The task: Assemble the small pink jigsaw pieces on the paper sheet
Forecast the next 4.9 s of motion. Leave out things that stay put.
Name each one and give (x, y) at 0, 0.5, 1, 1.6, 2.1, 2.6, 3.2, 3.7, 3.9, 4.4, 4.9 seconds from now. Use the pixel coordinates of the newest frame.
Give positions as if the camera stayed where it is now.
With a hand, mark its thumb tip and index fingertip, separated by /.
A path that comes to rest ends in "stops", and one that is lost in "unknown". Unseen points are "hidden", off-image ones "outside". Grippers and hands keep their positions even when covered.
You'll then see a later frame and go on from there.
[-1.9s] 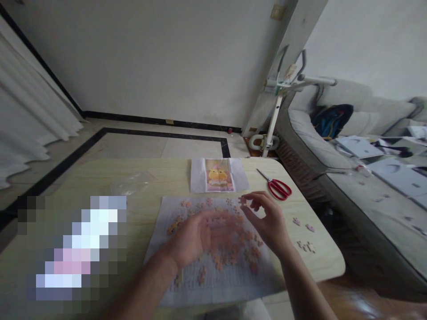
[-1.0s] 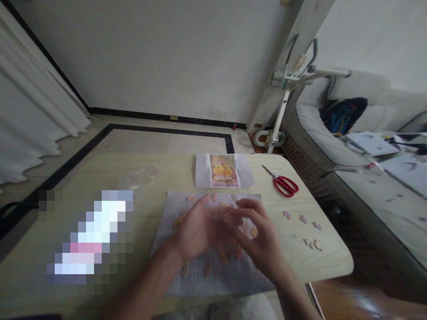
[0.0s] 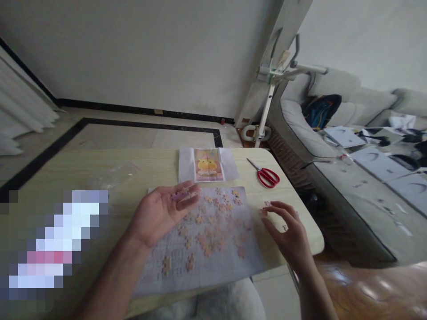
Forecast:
small pink jigsaw piece: (264, 212) (301, 221) (285, 202) (283, 207) stops
handful of pink jigsaw pieces: (181, 195) (176, 191) (182, 195) (196, 201) (202, 208) (203, 207) (202, 206) (192, 196) (186, 191) (193, 198) (189, 198)
left hand: (175, 190)/(189, 184) (174, 194)/(185, 182) (179, 197)/(189, 184) (185, 187)/(205, 192) (190, 190)/(215, 201) (197, 199)/(214, 199) (199, 211)/(211, 199) (189, 196)/(196, 186) (183, 192)/(190, 182) (191, 198)/(199, 189) (187, 196)/(198, 188)
right hand: (264, 217)/(264, 211) (302, 227)/(304, 220) (288, 202)/(288, 199) (295, 210)/(293, 207) (293, 214)/(292, 209) (295, 213)/(294, 208) (299, 215)/(294, 212) (295, 214)/(293, 210) (293, 213)/(291, 210) (287, 211)/(283, 205) (300, 211)/(297, 205)

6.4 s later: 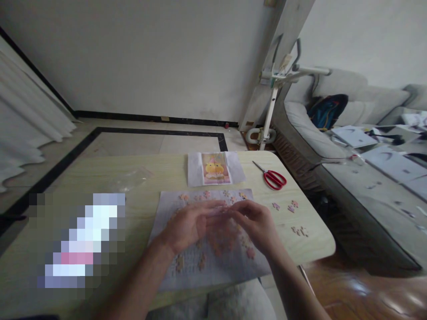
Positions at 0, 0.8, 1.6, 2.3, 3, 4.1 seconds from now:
left hand: (217, 209)/(227, 203) (219, 210)/(227, 204) (216, 207)/(229, 204) (211, 199)/(223, 202) stops
right hand: (229, 212)/(229, 213) (227, 210)/(226, 212) (227, 212)/(230, 212) (278, 206)/(274, 203) (271, 205)/(269, 203) (220, 220)/(211, 210)

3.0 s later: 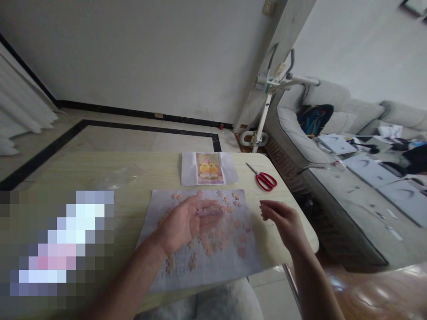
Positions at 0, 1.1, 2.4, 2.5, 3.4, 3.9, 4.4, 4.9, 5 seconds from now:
handful of pink jigsaw pieces: (207, 212) (209, 212) (208, 215) (208, 215) (211, 221) (205, 214) (210, 215) (212, 213) (212, 212)
left hand: (203, 196)/(218, 203) (205, 198)/(222, 206) (213, 218)/(227, 209) (212, 219)/(227, 209) (211, 221)/(224, 210) (204, 220)/(215, 204) (211, 217)/(222, 207) stops
right hand: (263, 206)/(261, 204) (213, 220)/(205, 210) (219, 209)/(217, 217) (219, 208)/(216, 215) (235, 198)/(233, 200) (261, 220)/(259, 219) (221, 222)/(217, 217) (220, 227)/(217, 225) (220, 224)/(218, 222)

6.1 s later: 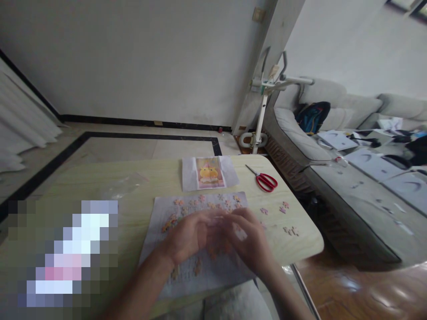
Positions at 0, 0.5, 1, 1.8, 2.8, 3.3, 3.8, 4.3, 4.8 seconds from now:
handful of pink jigsaw pieces: (213, 220) (213, 219) (213, 217) (218, 229) stops
small pink jigsaw piece: hidden hidden hidden hidden (233, 220) (232, 218) (241, 209) (239, 201) (284, 210)
left hand: (213, 221)/(226, 211) (210, 209)/(225, 211) (213, 210)/(226, 208) (213, 210)/(223, 208) (211, 226)/(221, 206) (213, 224)/(224, 210) (211, 230)/(224, 211) (212, 228)/(221, 210) (215, 226)/(221, 214)
right hand: (227, 227)/(222, 219) (226, 235)/(220, 224) (220, 228)/(212, 223) (265, 213)/(259, 207) (230, 219)/(233, 222) (228, 219)/(232, 225) (244, 209)/(247, 214) (242, 201)/(241, 203) (290, 210)/(288, 206)

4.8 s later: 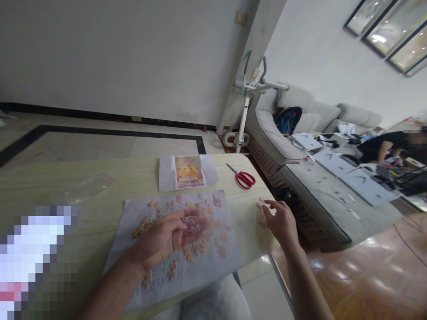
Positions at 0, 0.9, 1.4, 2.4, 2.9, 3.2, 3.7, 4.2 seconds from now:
handful of pink jigsaw pieces: (193, 227) (193, 222) (189, 217) (178, 227) hidden hidden hidden hidden
left hand: (191, 226)/(198, 214) (190, 219)/(199, 209) (185, 207)/(194, 205) (171, 215)/(179, 208) (172, 284)/(184, 271) (163, 295)/(174, 277) (165, 307)/(173, 300) outside
right hand: (265, 205)/(264, 202) (260, 205)/(258, 202) (257, 208)/(256, 206) (221, 244)/(217, 233) (182, 305)/(170, 295) (175, 318)/(164, 307) outside outside

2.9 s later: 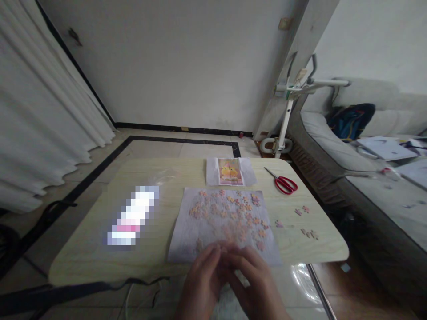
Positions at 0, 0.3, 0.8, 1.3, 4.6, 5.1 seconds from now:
small pink-purple jigsaw piece: (279, 224) (279, 224) (279, 224) (279, 224) (285, 222) (309, 220)
left hand: (221, 248)/(229, 245) (214, 255)/(219, 249) (215, 266)/(219, 265) (215, 280)/(220, 278) unknown
right hand: (227, 268)/(220, 257) (222, 278)/(214, 266) (220, 289)/(213, 281) (219, 304)/(212, 287) (298, 221)/(294, 220) (321, 223)/(315, 219)

